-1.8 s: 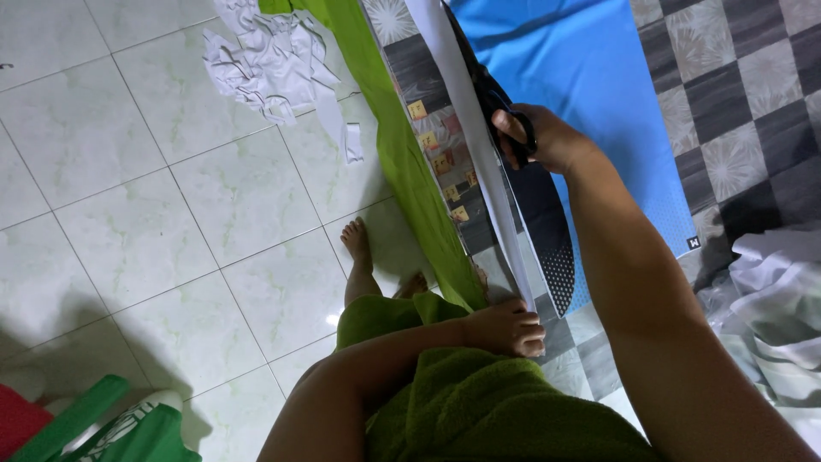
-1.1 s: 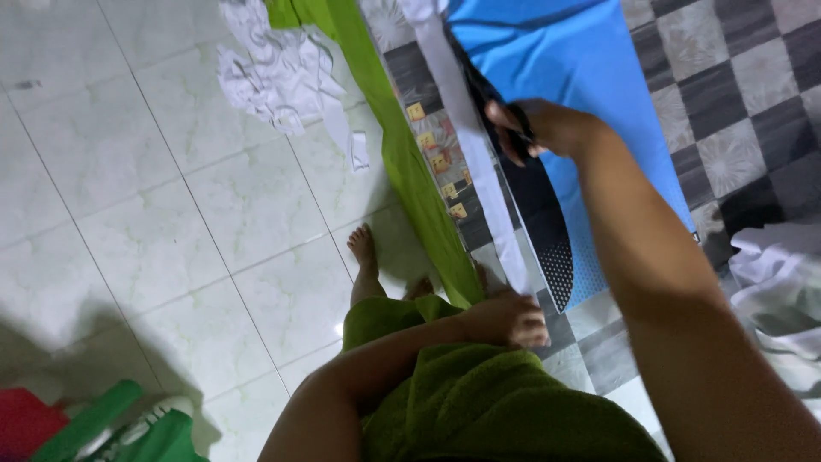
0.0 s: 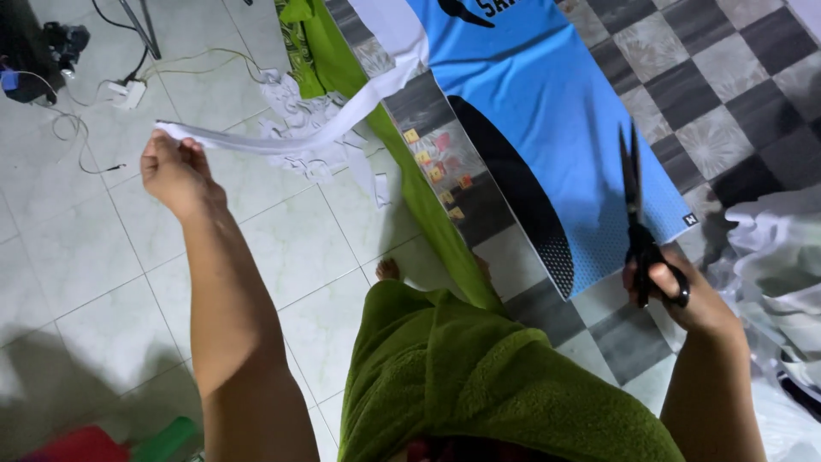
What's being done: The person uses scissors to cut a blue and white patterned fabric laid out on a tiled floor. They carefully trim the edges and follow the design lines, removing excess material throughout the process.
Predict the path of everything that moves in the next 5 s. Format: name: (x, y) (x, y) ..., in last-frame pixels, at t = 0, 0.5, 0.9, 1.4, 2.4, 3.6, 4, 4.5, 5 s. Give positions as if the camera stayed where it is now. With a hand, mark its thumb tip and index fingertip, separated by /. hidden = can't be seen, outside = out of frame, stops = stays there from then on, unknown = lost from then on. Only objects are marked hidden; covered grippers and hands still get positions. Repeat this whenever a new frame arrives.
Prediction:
black scissors: (639, 234) (481, 170) (555, 201) (588, 230) (601, 227) (427, 124) (427, 107) (417, 97) (419, 96)
blue and white lettered jersey fabric: (539, 115) (500, 70) (527, 88) (526, 75) (522, 67) (492, 32) (492, 32) (487, 32) (488, 40)
left hand: (158, 137)/(163, 137) (223, 42)/(187, 35) (422, 68)/(438, 66) (442, 49)/(441, 48) (423, 24)/(440, 43) outside outside (402, 27)/(401, 29) (403, 35)/(401, 37)
right hand: (656, 269)/(629, 289) (474, 199)/(483, 202) (531, 233)/(558, 224) (568, 252)/(582, 258) (581, 257)/(596, 250) (427, 134)/(418, 144) (402, 123)/(416, 132) (390, 111)/(398, 122) (394, 111)/(403, 121)

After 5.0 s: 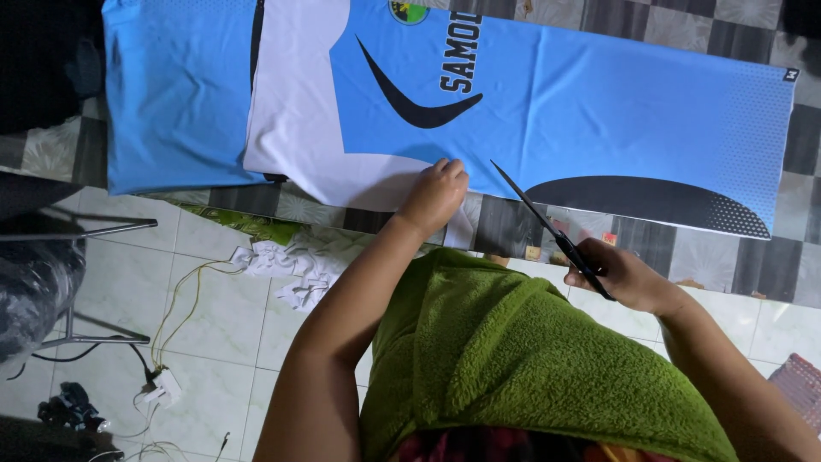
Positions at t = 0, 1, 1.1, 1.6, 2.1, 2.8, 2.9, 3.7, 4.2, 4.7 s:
black scissors: (562, 240) (539, 273) (530, 269) (520, 257) (516, 258) (520, 244) (519, 243) (503, 235) (507, 225) (509, 217)
blue and white lettered jersey fabric: (526, 115) (518, 115) (514, 117) (511, 119) (510, 120) (505, 118) (503, 118) (501, 123) (505, 119) (506, 117)
right hand: (568, 279)/(574, 273) (563, 302)/(540, 287) (547, 296)/(533, 288) (528, 284)/(520, 285) (522, 283)/(518, 290) (525, 271)/(545, 280) (525, 271)/(543, 278) (519, 257)/(521, 264) (523, 248)/(524, 255) (523, 241)/(534, 245)

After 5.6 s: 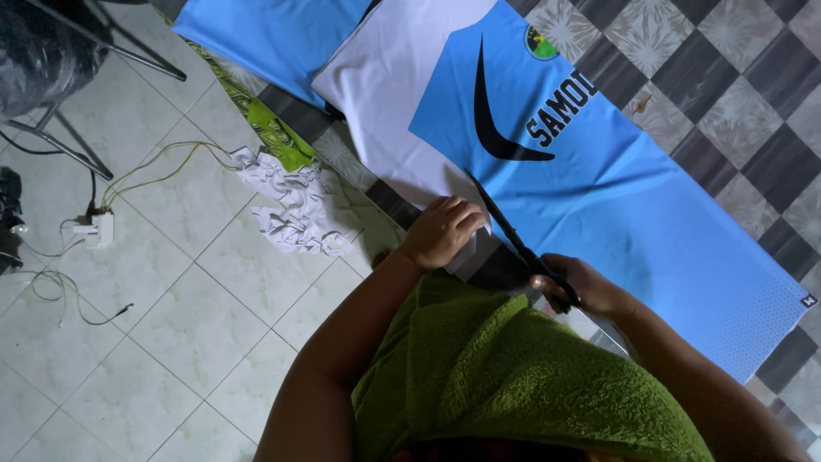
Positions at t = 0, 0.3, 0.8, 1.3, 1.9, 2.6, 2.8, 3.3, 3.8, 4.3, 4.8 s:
black scissors: (526, 254) (522, 242) (526, 236) (523, 225) (518, 221) (518, 210) (514, 203) (509, 198) (499, 186) (492, 172) (489, 168)
blue and white lettered jersey fabric: (577, 177) (578, 175) (579, 175) (580, 176) (579, 176) (581, 173) (580, 171) (582, 169) (583, 160) (584, 153) (586, 151)
right hand: (532, 282)/(539, 288) (529, 272)/(540, 279) (534, 267)/(541, 268) (529, 253)/(540, 256) (523, 244)/(533, 252) (526, 242)/(541, 242) (520, 232)/(533, 234) (520, 230)/(534, 229) (508, 213)/(524, 216) (501, 202)/(519, 201) (500, 197)/(517, 195)

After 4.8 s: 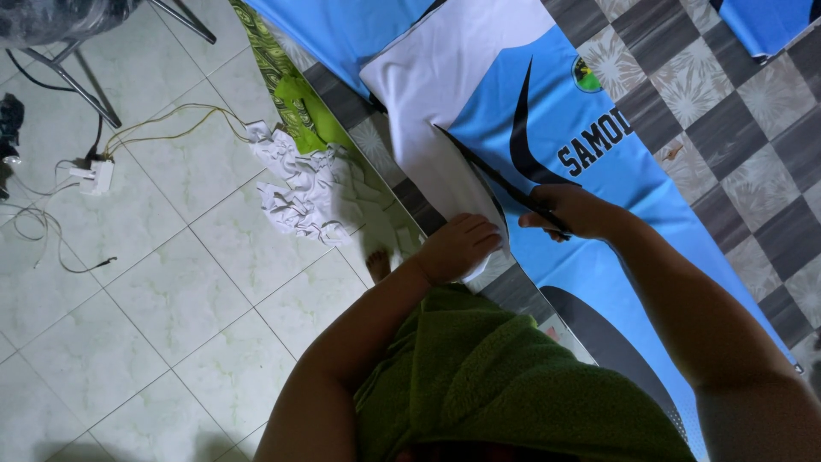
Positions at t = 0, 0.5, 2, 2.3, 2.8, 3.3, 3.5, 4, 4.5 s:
black scissors: (513, 191) (499, 182) (388, 185) (386, 174) (388, 165) (390, 167) (388, 167) (386, 158) (394, 142)
blue and white lettered jersey fabric: (613, 193) (612, 191) (559, 159) (551, 152) (547, 152) (546, 150) (547, 150) (548, 149) (549, 140)
left hand: (493, 243)/(498, 244) (494, 250)/(493, 247) (405, 104)/(419, 89) (401, 98)/(416, 84) stops
right hand: (520, 221)/(535, 221) (505, 213)/(521, 212) (359, 194)/(351, 217) (359, 179)/(354, 203) (361, 168)/(358, 190) (362, 171)/(362, 193) (360, 171)/(359, 192) (358, 160)/(355, 182) (370, 142)/(363, 168)

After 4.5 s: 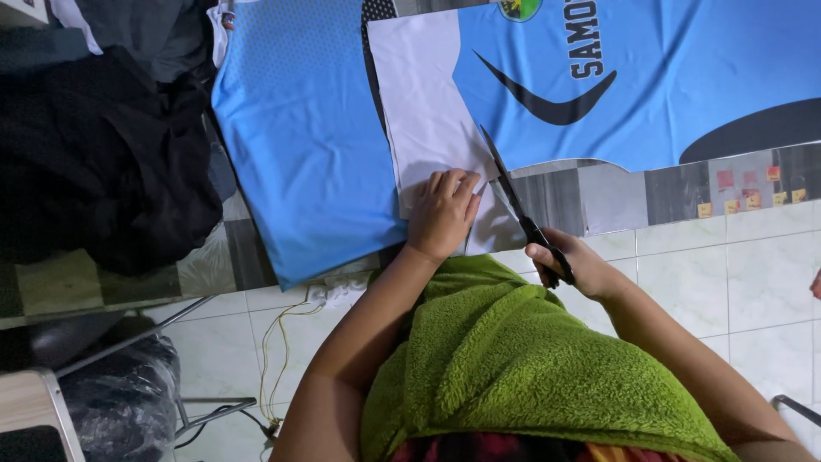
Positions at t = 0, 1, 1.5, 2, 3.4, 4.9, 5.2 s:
black scissors: (527, 225) (520, 212) (514, 197) (509, 188) (495, 152) (494, 192) (457, 190)
blue and white lettered jersey fabric: (635, 87) (635, 80) (634, 77) (632, 73) (630, 69) (634, 79) (621, 74)
left hand: (475, 196)/(476, 176) (475, 197)/(475, 180) (475, 199)/(474, 184) (475, 202)/(472, 187) (474, 197)/(469, 188) (423, 80)/(427, 64) (429, 73)/(430, 31)
right hand: (523, 247)/(531, 263) (513, 237)/(524, 247) (507, 216)/(520, 236) (503, 211)/(519, 230) (492, 172)/(505, 195) (494, 213)/(500, 241) (454, 206)/(447, 234)

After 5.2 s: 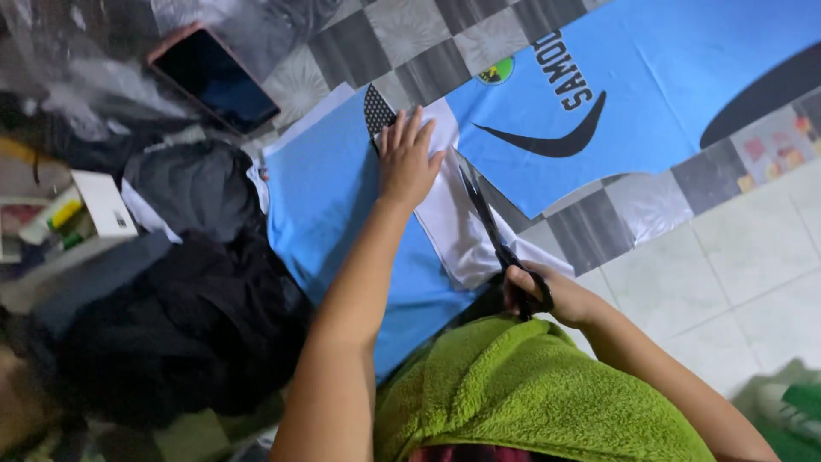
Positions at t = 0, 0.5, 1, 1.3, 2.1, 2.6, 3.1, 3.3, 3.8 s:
black scissors: (503, 250) (465, 219) (457, 213) (453, 211) (456, 206) (455, 208) (456, 190) (455, 187) (467, 185)
right hand: (506, 268)/(506, 290) (465, 230)/(460, 256) (442, 226)/(447, 249) (437, 225)/(443, 248) (447, 219)/(449, 243) (442, 222)/(450, 247) (446, 203)/(453, 230) (443, 201)/(452, 227) (458, 206)/(474, 226)

